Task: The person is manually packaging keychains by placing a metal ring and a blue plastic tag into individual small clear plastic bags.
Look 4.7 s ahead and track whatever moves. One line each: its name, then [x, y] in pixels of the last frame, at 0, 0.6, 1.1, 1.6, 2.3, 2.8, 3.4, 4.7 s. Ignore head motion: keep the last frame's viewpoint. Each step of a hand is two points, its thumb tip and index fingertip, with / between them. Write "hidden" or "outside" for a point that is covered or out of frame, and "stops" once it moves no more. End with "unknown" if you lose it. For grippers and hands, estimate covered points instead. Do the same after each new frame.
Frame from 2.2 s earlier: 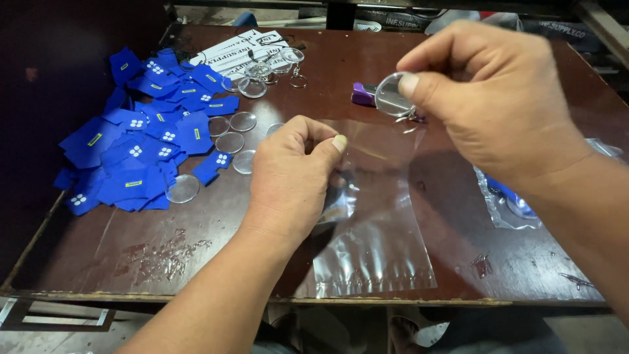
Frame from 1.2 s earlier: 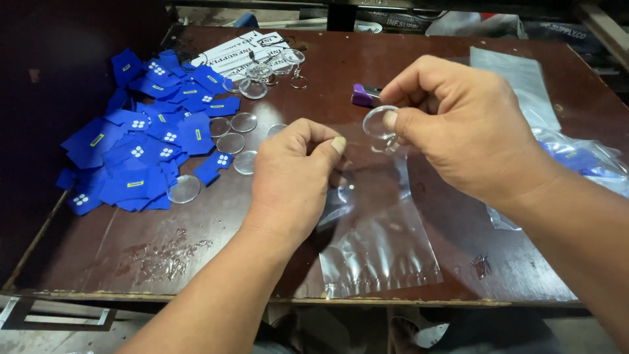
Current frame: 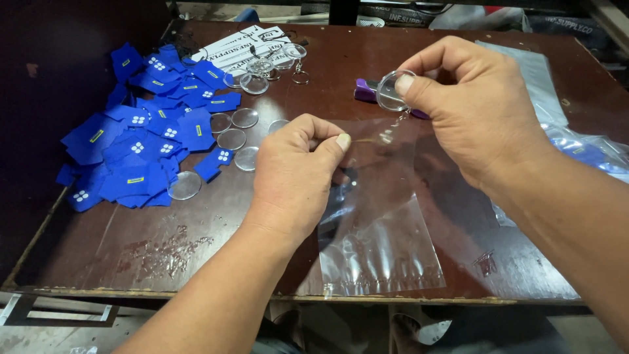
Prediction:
clear round keychain with metal ring: [397, 94] [410, 97] [384, 103] [372, 135] [384, 103] [388, 100] [379, 125] [384, 113]
right hand: [396, 82]/[397, 84] [401, 77]/[388, 64] [390, 91]/[393, 85] [375, 123]/[367, 121] [386, 91]/[387, 94] [390, 89]/[392, 86] [382, 115]/[378, 112] [387, 104]/[380, 101]

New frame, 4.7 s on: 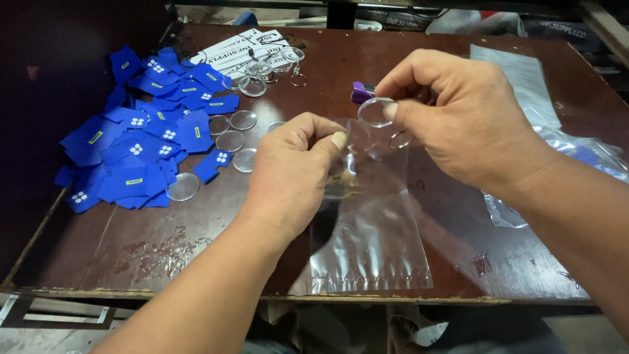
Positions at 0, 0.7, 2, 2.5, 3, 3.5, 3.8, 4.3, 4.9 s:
clear plastic bag: [368, 209] [361, 192] [364, 198] [364, 191] [380, 180] [379, 185] [381, 194] [376, 196] [385, 196]
clear round keychain with metal ring: [380, 115] [388, 113] [375, 136] [358, 139] [364, 132] [354, 140] [364, 144] stops
left hand: [341, 138]/[346, 147] [337, 115]/[345, 124] [355, 125]/[353, 128] [346, 120]/[347, 117] [346, 96]/[344, 107] [348, 99]/[345, 123] [367, 106]/[365, 131] [358, 120]/[362, 118] [368, 132]/[369, 132]
right hand: [384, 107]/[376, 104] [385, 95]/[382, 95] [379, 119]/[365, 112] [385, 93]/[375, 71] [384, 144]/[386, 126] [381, 152]/[402, 102] [378, 149]/[375, 138] [346, 163]/[364, 130] [370, 149]/[359, 116]

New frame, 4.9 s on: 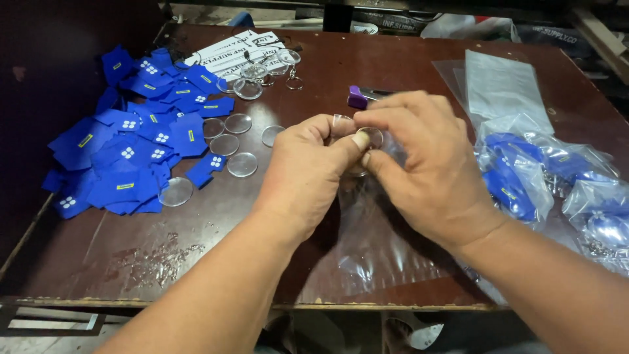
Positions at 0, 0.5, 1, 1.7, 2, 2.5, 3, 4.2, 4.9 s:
clear plastic bag: [383, 202] [386, 189] [391, 166] [380, 138] [369, 147] [383, 166] stops
clear round keychain with metal ring: [362, 148] [379, 134] [398, 138] [362, 169] [360, 187] [364, 200] stops
clear plastic disc: [242, 164] [242, 164] [242, 164] [242, 164] [242, 164] [242, 164] hidden [240, 110] [297, 130]
left hand: [366, 137]/[368, 137] [371, 134]/[378, 119] [362, 101]/[367, 89] [353, 120]/[355, 122] [342, 125]/[340, 123] [324, 154]/[315, 122] [261, 159]/[238, 154] [237, 115]/[253, 91] [308, 106]/[278, 159]
right hand: [369, 154]/[358, 122] [424, 85]/[406, 83] [414, 100]/[421, 63] [426, 67]/[438, 36] [392, 130]/[397, 129] [393, 158]/[404, 147] [390, 157]/[383, 143] [392, 146]/[380, 146] [397, 142]/[385, 145]

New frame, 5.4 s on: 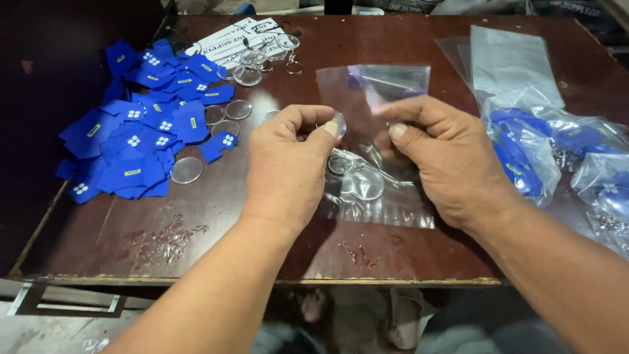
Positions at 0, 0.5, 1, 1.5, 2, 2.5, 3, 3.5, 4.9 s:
clear plastic bag: [375, 148] [378, 150] [379, 158] [388, 177] [367, 168] [377, 182] [370, 177] [365, 180] [371, 185]
clear round keychain with metal ring: [361, 179] [365, 180] [368, 187] [371, 191] [351, 204] [360, 219] [354, 215] [350, 218] [357, 222]
clear plastic disc: [334, 125] [317, 111] [350, 110] [380, 109] [407, 108] [389, 126] [409, 115] [411, 107] [383, 99]
left hand: [336, 123]/[339, 120] [335, 115]/[320, 99] [351, 125]/[343, 139] [363, 138]/[368, 148] [326, 91]/[325, 114] [342, 98]/[339, 119] [342, 120]/[341, 126] [337, 124]/[343, 122] [333, 128]/[340, 129]
right hand: [391, 129]/[375, 114] [390, 139]/[372, 122] [407, 124]/[375, 122] [375, 127]/[365, 122] [423, 98]/[415, 96] [397, 114]/[389, 120] [417, 103]/[413, 107] [418, 103]/[422, 104] [389, 95]/[388, 97]

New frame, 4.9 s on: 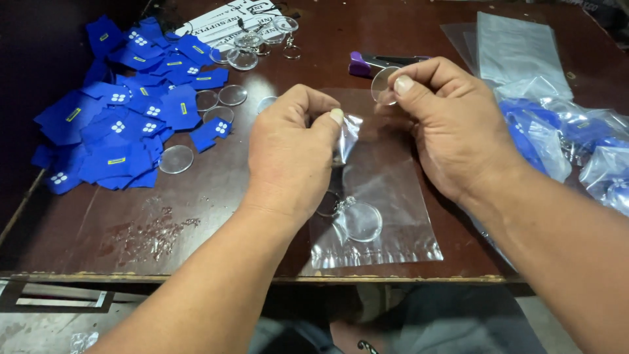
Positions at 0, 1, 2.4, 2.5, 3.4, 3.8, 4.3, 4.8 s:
clear plastic disc: [387, 86] [389, 83] [395, 96] [395, 105] [401, 89] [391, 108] [376, 110] [379, 103]
left hand: [332, 117]/[340, 118] [343, 126]/[346, 134] [345, 121]/[338, 126] [343, 121]/[337, 126] [344, 125]/[334, 128] [342, 122]/[333, 129] [331, 112]/[331, 123] [332, 111]/[334, 122]
right hand: [393, 82]/[392, 84] [398, 78]/[401, 82] [402, 89]/[408, 89] [404, 95]/[408, 92] [414, 79]/[421, 82] [393, 93]/[399, 97] [378, 96]/[384, 102] [389, 89]/[391, 96]

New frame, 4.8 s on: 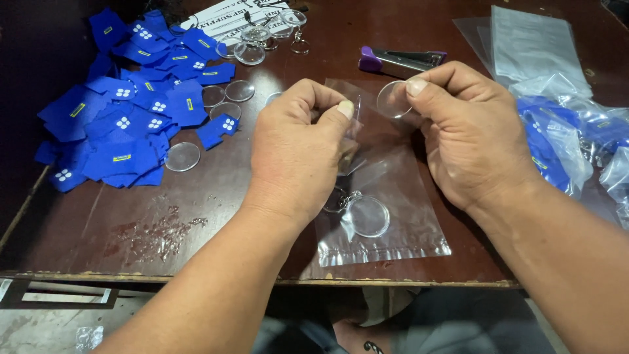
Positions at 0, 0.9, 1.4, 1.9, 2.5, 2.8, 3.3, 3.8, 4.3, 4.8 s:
clear plastic bag: [379, 174] [376, 170] [375, 158] [388, 99] [419, 40] [423, 56] [386, 149] [370, 146] [370, 155] [372, 158]
clear round keychain with metal ring: [364, 212] [360, 209] [361, 197] [382, 155] [412, 112] [396, 137] [372, 205] stops
clear plastic disc: [395, 99] [381, 129] [381, 133] [400, 118] [419, 108] [418, 130] [389, 203] stops
left hand: [346, 107]/[348, 119] [343, 103]/[347, 114] [336, 88]/[336, 98] [346, 78]/[343, 92] [384, 101]/[335, 48] [395, 78]/[366, 44] [341, 114]/[344, 120] [332, 113]/[333, 108] [233, 85]/[224, 53] [173, 102]/[163, 100]
right hand: [406, 85]/[408, 92] [394, 82]/[388, 91] [394, 93]/[392, 77] [411, 20]/[417, 13] outside outside [402, 75]/[402, 66] [400, 80]/[425, 39] [394, 99]/[389, 97] [398, 99]/[390, 99]

